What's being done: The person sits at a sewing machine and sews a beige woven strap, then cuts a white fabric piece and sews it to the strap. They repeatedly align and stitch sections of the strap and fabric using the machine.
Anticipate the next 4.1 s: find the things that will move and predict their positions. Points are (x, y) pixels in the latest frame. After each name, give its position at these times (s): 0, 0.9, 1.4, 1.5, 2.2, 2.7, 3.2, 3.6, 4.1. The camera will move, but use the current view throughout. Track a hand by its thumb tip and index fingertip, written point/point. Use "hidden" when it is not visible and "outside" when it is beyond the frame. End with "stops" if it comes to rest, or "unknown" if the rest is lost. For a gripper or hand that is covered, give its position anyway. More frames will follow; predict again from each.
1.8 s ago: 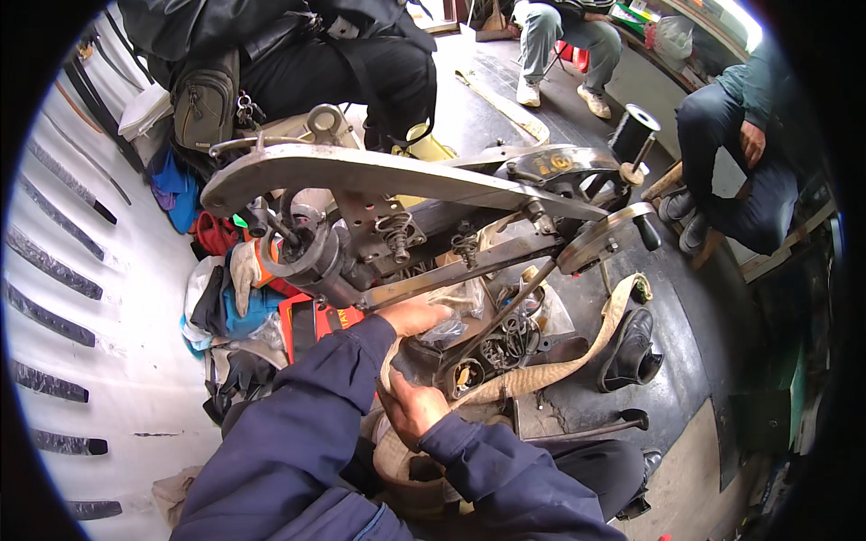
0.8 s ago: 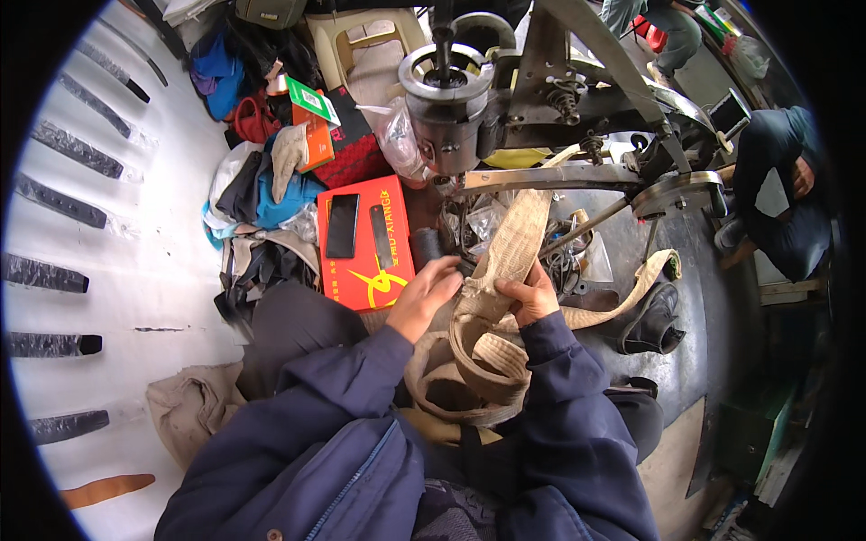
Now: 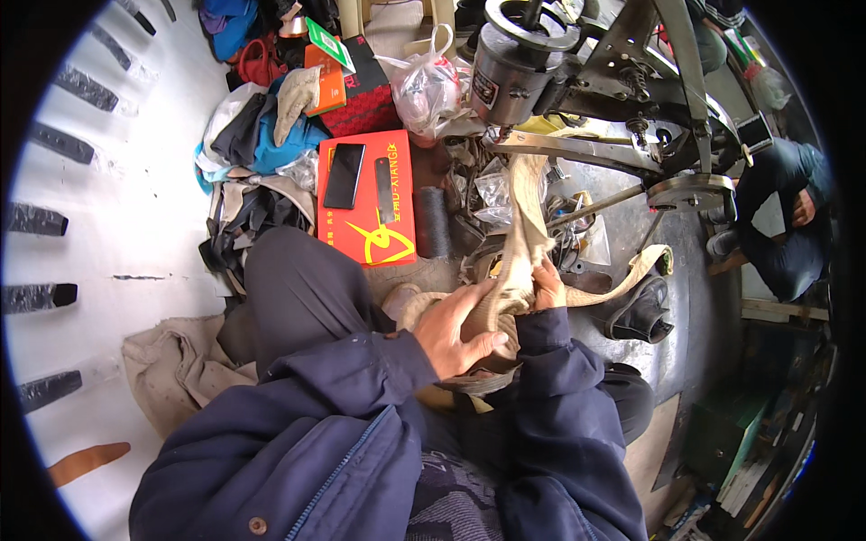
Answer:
beige woven strap: (511, 291) (526, 314) (495, 309) (497, 308) (489, 272) (478, 263) (479, 270) (451, 253) (431, 225)
left hand: (499, 337)/(493, 284) (478, 269)/(491, 293) (492, 255)/(501, 251) (493, 257)/(501, 254) (477, 258)/(486, 230) (454, 223)/(483, 216) (473, 264)/(478, 244) (446, 229)/(451, 210) (400, 157)/(412, 144)
right hand: (532, 261)/(526, 236) (547, 317)/(519, 289) (504, 332)/(497, 309) (500, 336)/(494, 313) (488, 336)/(493, 318) (462, 318)/(497, 302) (464, 313)/(492, 299) (442, 327)/(469, 314) (485, 365)/(492, 336)

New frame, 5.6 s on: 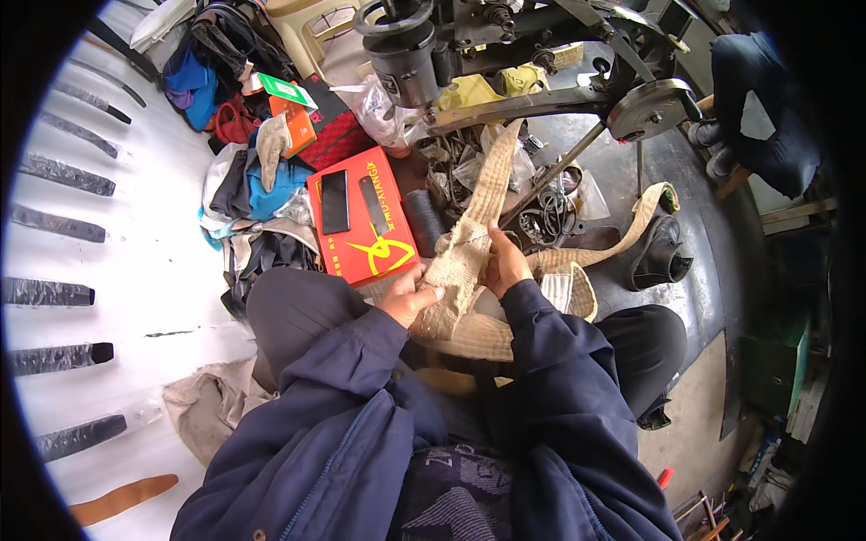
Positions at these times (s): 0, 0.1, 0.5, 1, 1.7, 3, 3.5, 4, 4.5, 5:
beige woven strap: (460, 264) (458, 265) (451, 254) (455, 264) (435, 269) (424, 273) (416, 272) (423, 265) (430, 267) (445, 254)
left hand: (440, 291)/(443, 261) (438, 291)/(439, 261) (450, 236)/(445, 216) (447, 251)/(452, 248) (436, 238)/(441, 239) (414, 243)/(416, 242) (417, 230)/(427, 228) (415, 228)/(428, 234) (414, 276)/(423, 259) (436, 260)/(432, 257)
right hand: (490, 225)/(469, 242) (482, 231)/(468, 239) (468, 246)/(460, 235) (468, 240)/(458, 240) (451, 252)/(452, 233) (443, 253)/(444, 225) (465, 229)/(441, 234) (446, 238)/(438, 236) (456, 234)/(447, 229) (465, 236)/(459, 225)

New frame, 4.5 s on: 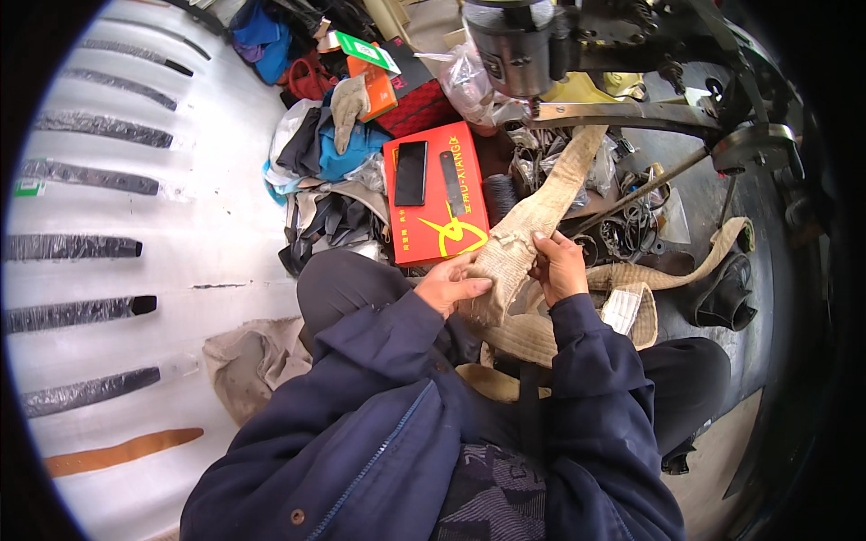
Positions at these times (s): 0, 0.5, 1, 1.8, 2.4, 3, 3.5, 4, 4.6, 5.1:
beige woven strap: (503, 264) (514, 250) (510, 256) (511, 263) (530, 259) (537, 251) (534, 252) (526, 256) (515, 259) (505, 257)
large white fabric piece: hidden hidden hidden hidden hidden hidden hidden hidden (307, 248) (277, 255)
left hand: (485, 273)/(497, 254) (510, 254)/(505, 249) (458, 211)/(449, 206) (367, 221)/(344, 216) (346, 207)/(327, 209) (335, 226)/(319, 228) (313, 250)/(305, 255) (317, 269)/(299, 271) (307, 257)/(306, 263) (268, 272)/(273, 263)
right hand: (535, 233)/(527, 226) (544, 234)/(539, 221) (545, 238)/(535, 226) (545, 256)/(544, 247) (561, 262)/(559, 253) (567, 260)/(563, 245) (566, 260)/(562, 247) (557, 261)/(556, 249) (549, 260)/(549, 249) (538, 254)/(540, 248)

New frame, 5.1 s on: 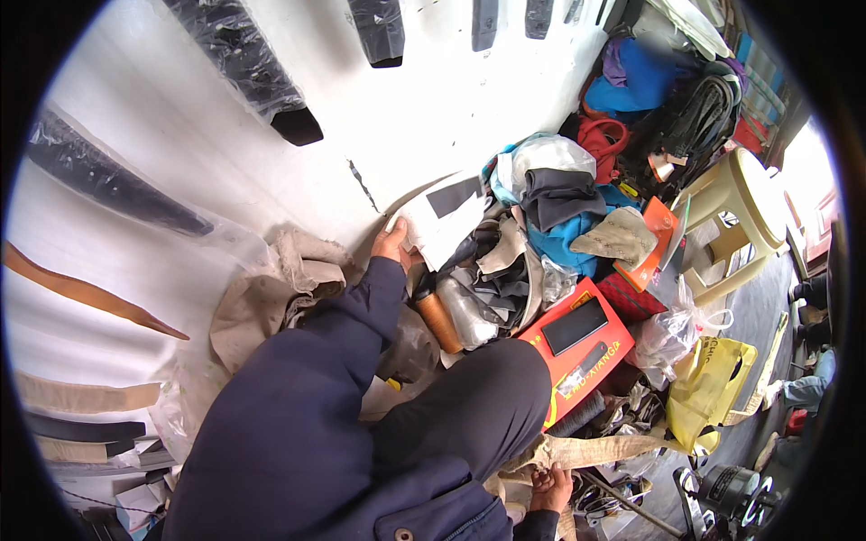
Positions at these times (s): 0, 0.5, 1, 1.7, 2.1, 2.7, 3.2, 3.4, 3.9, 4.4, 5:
large white fabric piece: (424, 216) (494, 245) (589, 479) outside outside (536, 531) (571, 537) (568, 540) (552, 540) (542, 537) (550, 529)
black rectangular strip: (453, 197) (522, 215) (608, 448) (543, 528) (543, 527) (566, 519) (579, 510) (572, 509) (564, 504) (576, 349) (462, 193)
narrow white strip: (453, 234) (502, 272) (557, 454) (502, 513) (498, 529) (451, 503) (476, 419) (481, 406) (493, 373) (503, 340) (335, 369)
left hand: (401, 219)/(410, 212) (458, 253)/(478, 229) (537, 460)/(562, 434) outside outside outside (572, 493)/(590, 473) outside/(599, 526) (565, 528)/(575, 519) (543, 292)/(539, 295) (456, 190)/(453, 173)
right hand: (557, 465)/(561, 462) (594, 463)/(593, 445) (605, 496)/(604, 479) outside outside outside outside/(588, 539) outside/(571, 533) outside/(564, 529) outside outside

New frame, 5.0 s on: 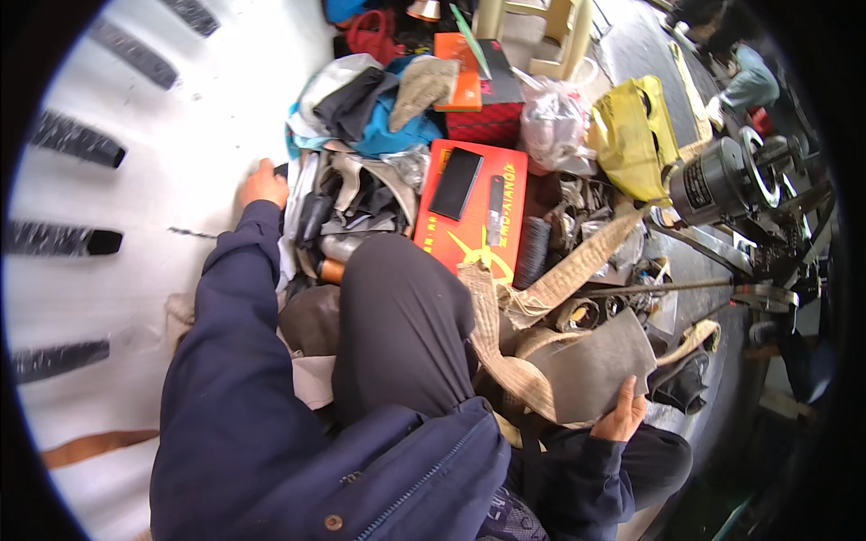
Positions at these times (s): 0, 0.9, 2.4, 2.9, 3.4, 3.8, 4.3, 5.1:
beige woven strap: (524, 307) (524, 307) (524, 307) (526, 316) (538, 313) (544, 322) (589, 310) (573, 318)
large white fabric piece: (593, 368) (541, 404) (601, 340) (636, 388) (570, 371) (561, 361) (602, 375) (606, 366)
black rectangular strip: (281, 172) (319, 198) stops
left hand: (278, 174)/(267, 165) (478, 390)/(491, 361) (585, 366)/(592, 348) (532, 293)/(532, 285) (523, 309)/(532, 301) (532, 339)/(536, 320) (592, 260)/(582, 277) (589, 302)/(600, 277)
right hand: (632, 380)/(626, 368) (556, 464)/(548, 438) (636, 388)/(643, 364) (666, 384)/(660, 379) (585, 326)/(563, 342) (568, 304)/(549, 309) (622, 310)/(608, 311) (635, 309)/(614, 308)

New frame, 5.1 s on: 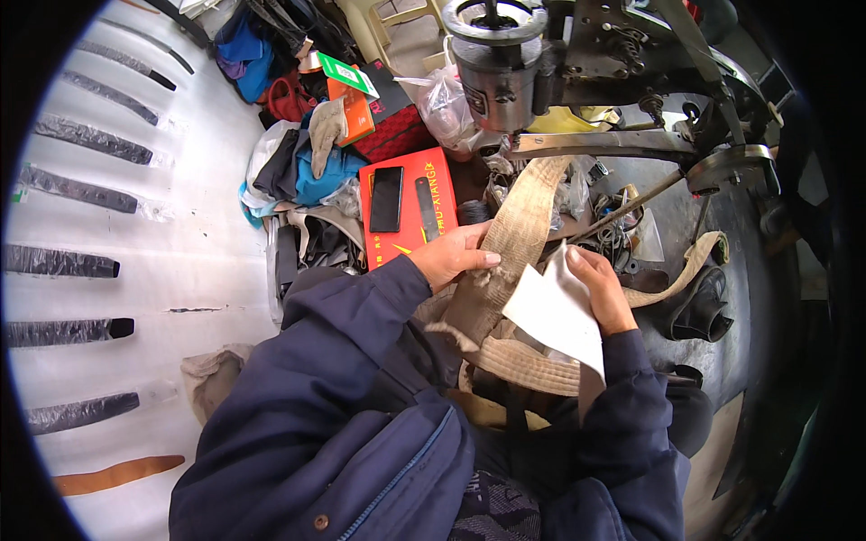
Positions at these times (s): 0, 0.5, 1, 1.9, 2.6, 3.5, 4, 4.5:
beige woven strap: (490, 281) (533, 248) (539, 238) (527, 321) (523, 332) (538, 317) (519, 325) (552, 242)
large white fabric piece: (562, 318) (508, 327) (516, 313) (585, 304) (583, 290) (595, 288) (580, 289) (557, 324)
left hand: (502, 259)/(520, 232) (525, 257)/(536, 233) (529, 256)/(541, 236) (538, 303)/(549, 283) (552, 293)/(562, 280) (575, 296)/(568, 270) (553, 278)/(556, 270) (522, 240)/(557, 263)
right hand: (566, 248)/(553, 257) (520, 284)/(528, 278) (540, 272)/(569, 254) (604, 243)/(588, 245) (599, 238)/(587, 240) (602, 226)/(589, 230) (596, 232)/(582, 237) (571, 270)/(566, 268)

